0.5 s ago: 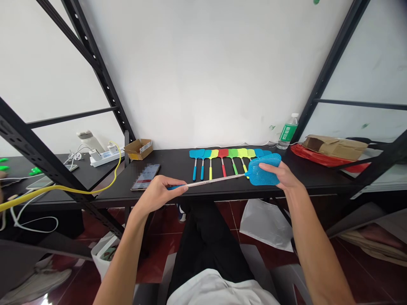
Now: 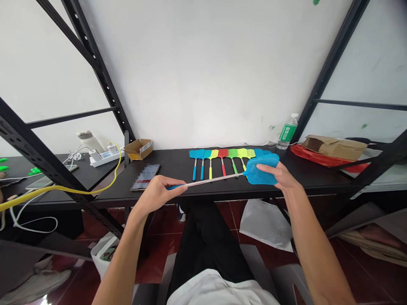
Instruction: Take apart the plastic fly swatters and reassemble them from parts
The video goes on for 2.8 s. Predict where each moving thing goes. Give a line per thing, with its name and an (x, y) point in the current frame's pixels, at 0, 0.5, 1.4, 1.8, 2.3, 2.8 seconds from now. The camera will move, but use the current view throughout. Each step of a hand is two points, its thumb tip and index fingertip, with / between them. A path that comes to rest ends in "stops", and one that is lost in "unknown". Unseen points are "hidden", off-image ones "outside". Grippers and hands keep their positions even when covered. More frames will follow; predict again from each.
left hand: (186, 187)/(186, 189) (187, 187)/(187, 189) (199, 189)/(199, 190) stops
right hand: (257, 165)/(254, 161) (256, 165)/(252, 161) (236, 173)/(232, 170) stops

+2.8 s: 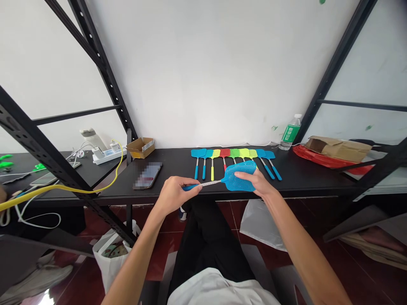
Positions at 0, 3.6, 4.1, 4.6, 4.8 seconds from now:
blue fly swatter: (221, 180) (188, 164) stops
left hand: (200, 186)/(200, 187) (206, 172)/(198, 166) stops

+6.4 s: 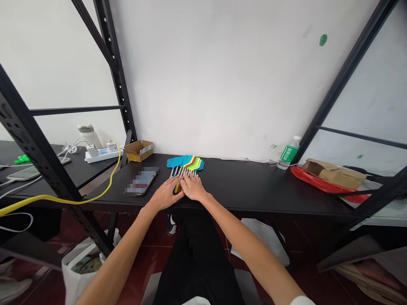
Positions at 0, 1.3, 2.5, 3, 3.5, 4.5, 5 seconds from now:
blue swatter head: (202, 165) (201, 167) (249, 160) (248, 160) (242, 156) (267, 143) (259, 156)
metal swatter rod: hidden (202, 179) (234, 176) (231, 178) (227, 182) (249, 187) (258, 196)
blue swatter handle grip: hidden (205, 192) (225, 182) (221, 188) (218, 197) (236, 211) hidden
left hand: (185, 191)/(185, 178) (191, 189)/(193, 184) (223, 191)/(222, 185) (221, 195)/(220, 199) (232, 208)/(214, 204) (251, 221)/(232, 228) (204, 185)/(202, 171)
right hand: (182, 180)/(185, 171) (199, 178)/(205, 181) (233, 166)/(235, 171) (235, 160)/(230, 171) (230, 161)/(228, 175) (260, 154)/(255, 170) (253, 168)/(251, 173)

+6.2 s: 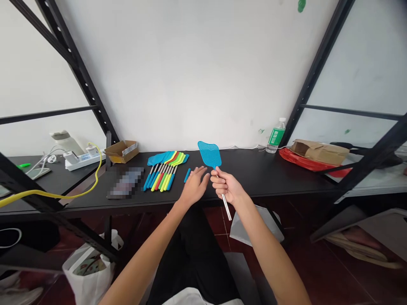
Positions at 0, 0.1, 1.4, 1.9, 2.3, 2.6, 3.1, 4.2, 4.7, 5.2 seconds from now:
blue swatter head: (210, 154) (205, 155) (175, 133) (176, 153) (184, 157) (206, 160) (243, 169) (240, 169) stops
metal swatter rod: (223, 197) (222, 200) (209, 194) (203, 177) (195, 176) (190, 174) (183, 171) (205, 173) (204, 173) (208, 172)
left hand: (208, 173)/(210, 169) (208, 169)/(217, 171) (185, 140)/(182, 147) (182, 158)/(177, 164) (189, 161)/(183, 169) (198, 168)/(195, 171) (186, 184)/(181, 185) (205, 183)/(202, 185) (209, 183)/(202, 183) (210, 182)/(207, 183)
right hand: (214, 167)/(217, 174) (211, 170)/(215, 177) (202, 167)/(207, 176) (198, 163)/(197, 160) (203, 160)/(202, 157) (210, 159)/(214, 151) (246, 169)/(247, 166) (242, 171)/(244, 169) stops

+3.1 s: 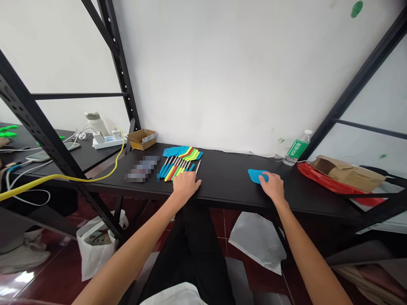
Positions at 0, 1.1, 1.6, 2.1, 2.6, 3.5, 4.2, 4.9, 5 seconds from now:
metal swatter rod: (198, 167) (219, 173) (218, 173) (222, 173) (224, 173) (221, 173) stops
left hand: (199, 181)/(193, 181) (218, 183)/(214, 184) (221, 184)/(214, 182) (223, 183)/(219, 183) (227, 183)/(219, 182) (222, 182)/(218, 184) (219, 179)/(211, 182) (185, 178)/(178, 178) (183, 177)/(178, 179)

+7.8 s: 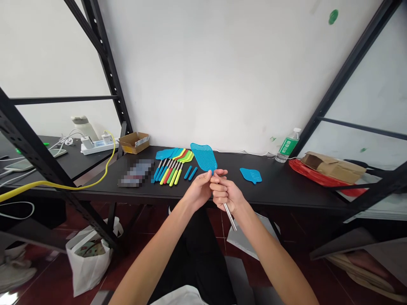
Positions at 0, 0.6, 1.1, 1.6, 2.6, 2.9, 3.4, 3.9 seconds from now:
blue swatter head: (204, 157) (202, 156) (175, 158) (177, 161) (243, 168) (248, 173) stops
metal swatter rod: (226, 208) (218, 211) (227, 184) (220, 176) (223, 175) (223, 175) (234, 173) (216, 171)
left hand: (213, 170)/(223, 174) (209, 173)/(212, 175) (185, 169)/(187, 169) (187, 174)/(190, 174) (193, 178)/(191, 177) (180, 179)/(174, 179) stops
right hand: (212, 175)/(218, 181) (206, 176)/(208, 185) (223, 162)/(223, 162) (219, 167)/(218, 159) (249, 166)/(251, 160) (256, 173)/(259, 170) (234, 177)/(234, 177) (213, 173)/(218, 169)

